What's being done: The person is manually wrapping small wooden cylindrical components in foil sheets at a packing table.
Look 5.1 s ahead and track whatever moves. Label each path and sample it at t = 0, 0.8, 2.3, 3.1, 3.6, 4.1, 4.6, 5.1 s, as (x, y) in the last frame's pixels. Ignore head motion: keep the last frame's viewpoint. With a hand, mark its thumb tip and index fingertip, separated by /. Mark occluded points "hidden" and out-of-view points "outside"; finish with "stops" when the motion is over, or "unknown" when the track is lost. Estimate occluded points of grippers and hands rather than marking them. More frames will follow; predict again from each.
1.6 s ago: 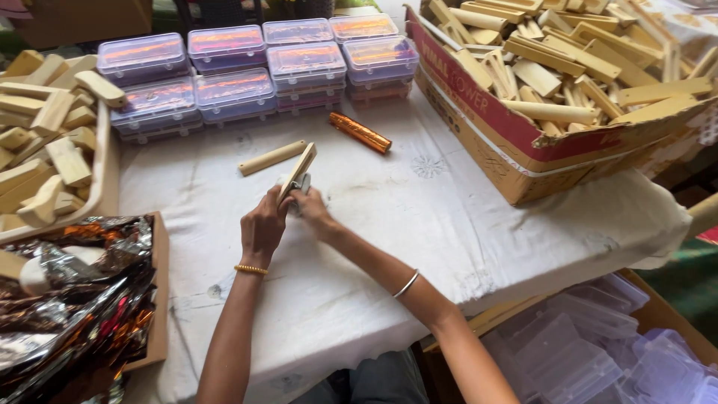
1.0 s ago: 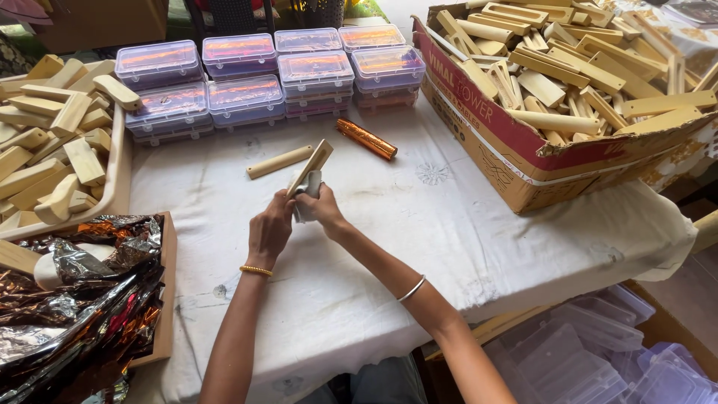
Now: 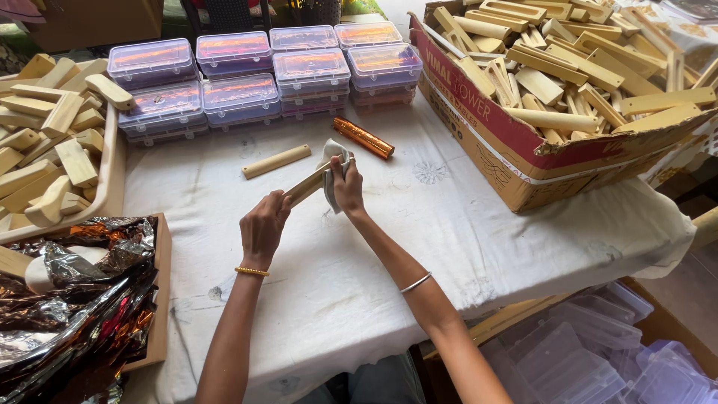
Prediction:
grooved wooden half-cylinder: (311, 183) (292, 180) (289, 190) (291, 183) (290, 184) (290, 199) stops
rounded wooden half-cylinder with holes: (276, 162) (276, 162) (343, 126) (295, 191) (292, 193) (286, 194) stops
small grey cloth: (334, 172) (434, 164) stops
left hand: (289, 197)/(283, 197) (272, 191)/(264, 188) (254, 193)/(256, 194) (266, 204)/(256, 174) (267, 208)/(260, 176) (276, 212)/(263, 177) (277, 212)/(266, 180) (280, 211)/(270, 183)
right hand: (332, 155)/(331, 157) (398, 145)/(417, 119) (351, 151)/(348, 155) (320, 187)/(312, 173) (315, 192)/(309, 175) (308, 190)/(306, 181) stops

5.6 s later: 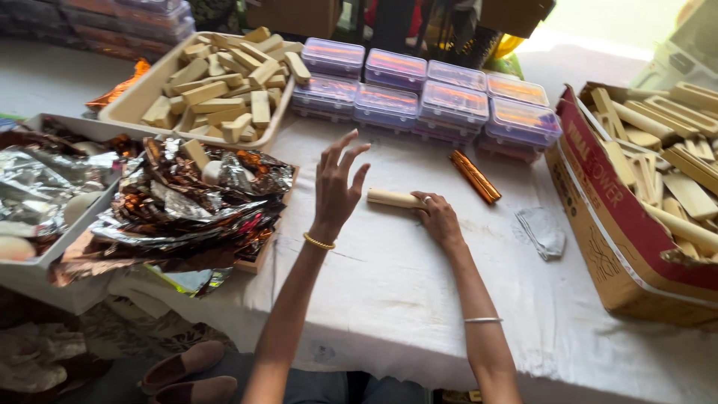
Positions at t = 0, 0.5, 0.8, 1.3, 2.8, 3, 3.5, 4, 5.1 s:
copper and silver foil sheet: hidden hidden hidden (166, 156) (387, 210) (396, 212) (399, 211) (403, 205) (415, 201)
left hand: (368, 167)/(363, 145) (171, 144)/(150, 129) (198, 179)/(192, 163) (167, 159)/(150, 156) (396, 213)/(376, 174) (404, 219)/(387, 176) (404, 221)/(391, 177) (375, 191)/(376, 189) (354, 177)/(352, 177)
right hand: (411, 211)/(411, 195) (414, 215)/(416, 195) (415, 218)/(418, 198) (415, 220)/(418, 199) (401, 220)/(406, 208) (419, 208)/(427, 189) (427, 209)/(426, 202) (473, 206)/(450, 200) (450, 209)/(472, 195)

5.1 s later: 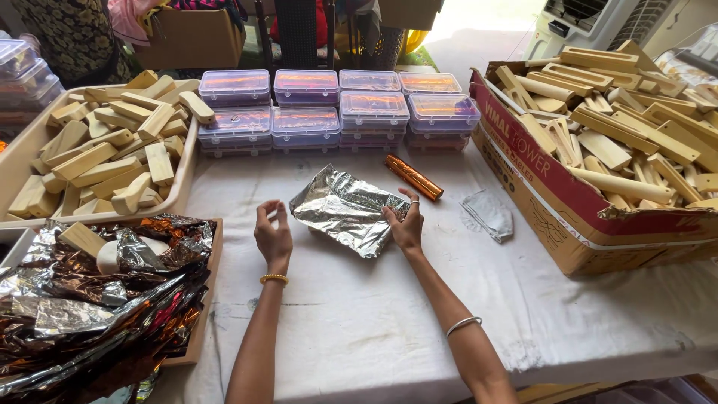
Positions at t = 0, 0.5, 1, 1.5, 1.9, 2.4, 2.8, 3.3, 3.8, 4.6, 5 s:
grooved wooden half-cylinder: hidden hidden hidden hidden (349, 233) (349, 233) (349, 233) (349, 233) (349, 233) (349, 233) (335, 236)
rounded wooden half-cylinder with holes: hidden hidden hidden hidden hidden hidden hidden (361, 216) (348, 216) (347, 211) (341, 226)
copper and silver foil sheet: (349, 210) (339, 224) (340, 221) (328, 201) (346, 198) (353, 198) (337, 262) (317, 242) (278, 235) (264, 237) (263, 237)
left hand: (280, 203)/(279, 203) (296, 218)/(277, 206) (296, 210)/(293, 206) (284, 209)/(276, 207) (307, 216)/(301, 220) (295, 220)/(283, 221) (311, 214)/(295, 203) (332, 248)/(303, 211) (297, 231)/(252, 215) (296, 237)/(277, 224) (292, 238)/(274, 225)
right hand: (383, 208)/(400, 189) (375, 214)/(389, 191) (376, 210)/(396, 187) (383, 204)/(387, 202) (402, 197)/(404, 199) (414, 191)/(415, 196) (380, 209)/(379, 208) (385, 207)/(386, 195) (375, 222)/(382, 214) (375, 221)/(375, 207) (368, 234)/(368, 222)

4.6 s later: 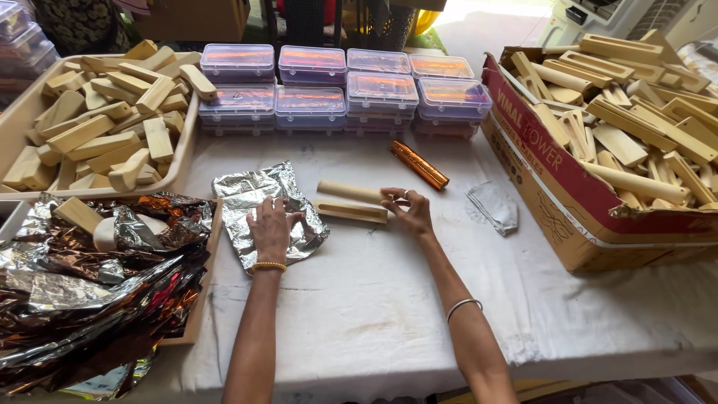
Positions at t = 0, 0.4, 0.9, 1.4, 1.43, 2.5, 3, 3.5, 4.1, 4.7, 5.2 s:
grooved wooden half-cylinder: (351, 211) (345, 216) (344, 215) (352, 209) (356, 206) (336, 176) (338, 172) (342, 177) (338, 181) hidden hidden
rounded wooden half-cylinder with holes: (353, 193) (348, 208) (347, 208) (353, 204) (356, 202) (337, 181) (339, 180) (345, 182) (342, 187) hidden hidden
copper and silver foil sheet: (269, 215) (268, 216) (267, 216) (269, 215) (267, 213) (342, 219) (345, 224) stops
left hand: (301, 217)/(282, 203) (296, 218)/(279, 204) (295, 217)/(278, 202) (301, 216)/(283, 204) (303, 216)/(285, 203) (383, 246)/(370, 212) (386, 251)/(375, 217) (333, 201)/(326, 179) (317, 200)/(312, 173) (318, 202)/(318, 187) (316, 199)/(317, 188)
right hand: (382, 203)/(382, 190) (374, 217)/(374, 205) (371, 224)/(373, 206) (375, 219)/(378, 201) (378, 215)/(381, 198) (359, 192)/(363, 178) (361, 189)/(366, 173) (362, 193)/(362, 165) (360, 200)/(362, 178) (354, 201)/(355, 182) (355, 199)/(352, 183)

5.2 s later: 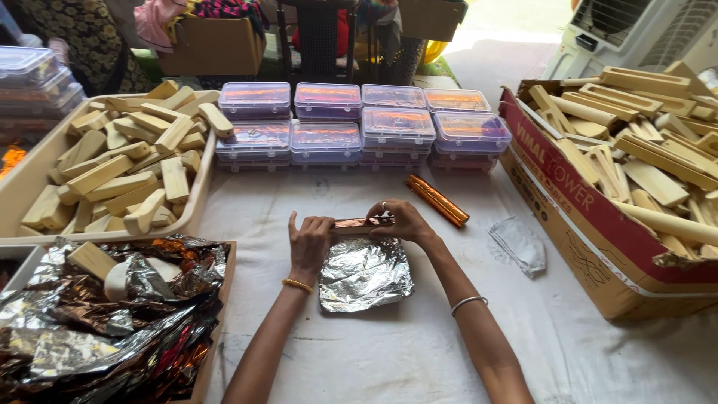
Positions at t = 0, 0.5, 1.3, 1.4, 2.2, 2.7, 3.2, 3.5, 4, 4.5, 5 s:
left hand: (332, 232)/(333, 222) (340, 240)/(331, 208) (333, 225)/(344, 217) (333, 223)/(342, 217) (330, 222)/(332, 217) (340, 225)/(327, 216) (343, 230)/(336, 217) (332, 237)/(333, 217) (346, 232)/(347, 216) (352, 239)/(348, 221) (355, 242)/(350, 226)

